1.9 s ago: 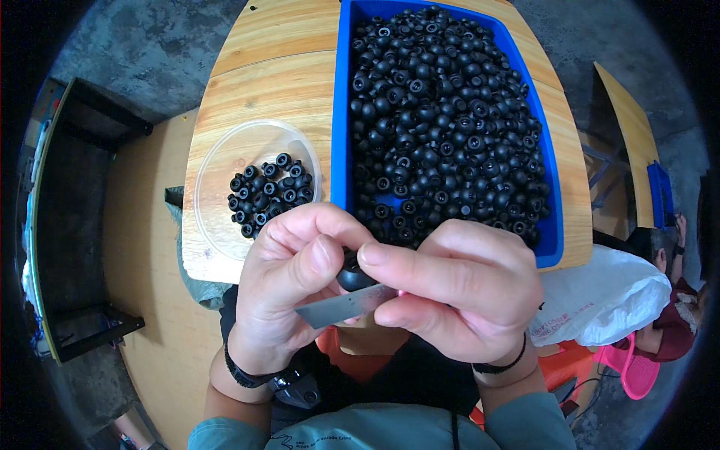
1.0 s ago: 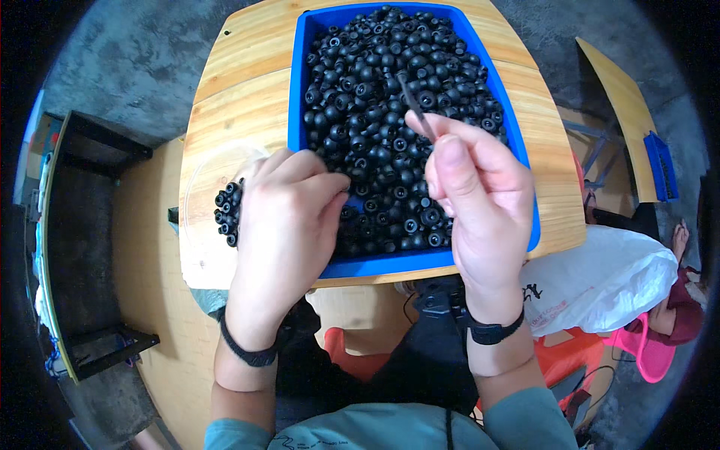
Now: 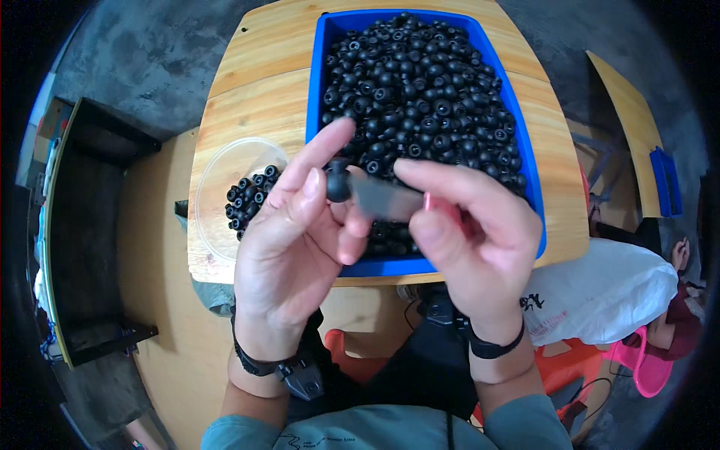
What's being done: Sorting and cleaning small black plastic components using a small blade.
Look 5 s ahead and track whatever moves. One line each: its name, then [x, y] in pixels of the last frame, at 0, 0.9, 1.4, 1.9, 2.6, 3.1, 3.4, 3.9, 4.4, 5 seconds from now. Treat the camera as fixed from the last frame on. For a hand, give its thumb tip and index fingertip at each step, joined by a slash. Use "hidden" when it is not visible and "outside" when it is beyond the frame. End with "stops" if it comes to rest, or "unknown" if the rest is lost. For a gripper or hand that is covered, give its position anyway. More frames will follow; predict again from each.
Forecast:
small knife with pink handle: [409, 205] [366, 253] [365, 261] [358, 266] [427, 198] [514, 136] [481, 133] [472, 139] [403, 222] [371, 255]
round black plastic cap: [338, 183] [343, 227] [345, 237] [340, 242] [347, 245] hidden hidden hidden hidden hidden
round black plastic cap: hidden hidden hidden hidden hidden hidden hidden [387, 187] [363, 205] [345, 229]
left hand: [303, 172]/[344, 140] [277, 200]/[335, 186] [298, 225]/[335, 202] [300, 232]/[333, 207] [298, 229]/[352, 211] [265, 211]/[260, 198] [364, 188]/[366, 172] [376, 188]/[379, 172] [342, 211]/[354, 170] [312, 232]/[337, 190]
right hand: [406, 222]/[408, 169] [361, 277]/[365, 205] [362, 279]/[364, 212] [357, 288]/[354, 220] [453, 244]/[397, 164] [473, 155]/[472, 114] [449, 155]/[448, 119] [444, 166]/[443, 141] [379, 237]/[382, 184] [363, 283]/[368, 201]

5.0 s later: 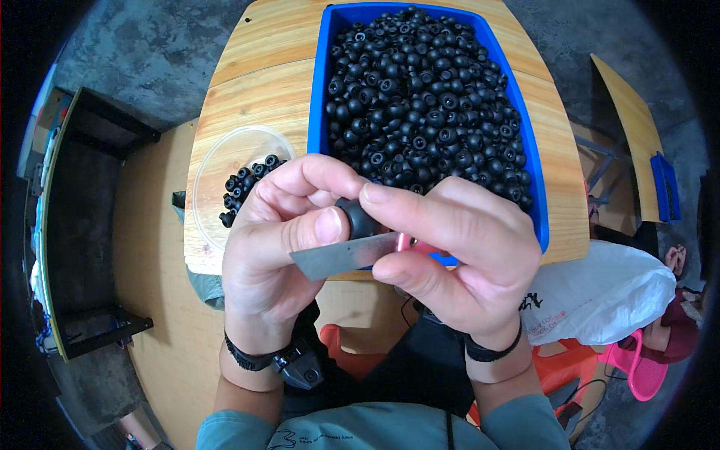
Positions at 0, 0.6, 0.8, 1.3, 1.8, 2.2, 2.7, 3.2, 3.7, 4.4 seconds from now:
small knife with pink handle: [382, 246] [378, 257] [395, 223] [490, 195] [536, 132] [525, 138] [417, 227] [393, 241] [395, 248] [486, 185]
round black plastic cap: [357, 219] [361, 234] [377, 239] [350, 239] hidden hidden hidden hidden hidden hidden
round black plastic cap: hidden hidden hidden hidden hidden [410, 177] [388, 196] [374, 213] [375, 221] [386, 226]
left hand: [323, 221]/[349, 179] [348, 247]/[359, 206] [346, 237]/[367, 194] [321, 244]/[335, 203] [387, 185]/[386, 167] [406, 195]/[411, 166] [333, 225]/[361, 150] [328, 213]/[353, 174] [329, 223]/[352, 184] [344, 223]/[374, 191]
right hand: [373, 275]/[381, 191] [378, 288]/[378, 211] [412, 264]/[388, 182] [418, 199]/[415, 179] [497, 136]/[490, 133] [486, 145]/[482, 139] [401, 259]/[418, 168] [386, 264]/[397, 191] [387, 268]/[398, 198] [496, 230]/[450, 134]

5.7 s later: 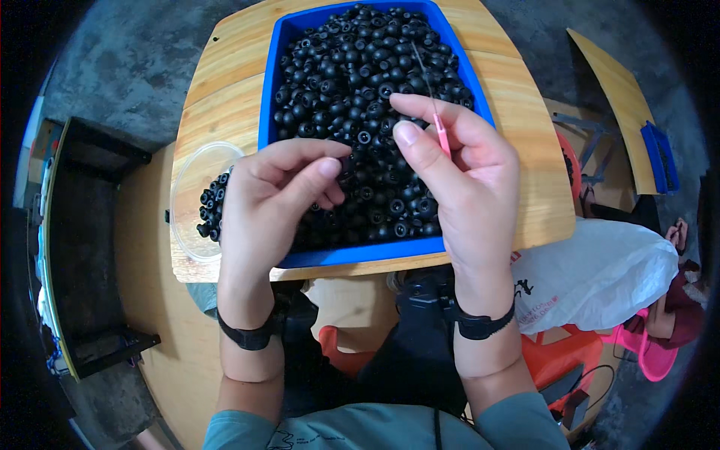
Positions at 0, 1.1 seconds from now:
small knife with pink handle: [434, 108] [302, 236]
round black plastic cap: [344, 165] [274, 212]
left hand: [330, 165]/[343, 156] [226, 213]/[268, 187]
right hand: [403, 130]/[403, 107] [300, 268]/[292, 186]

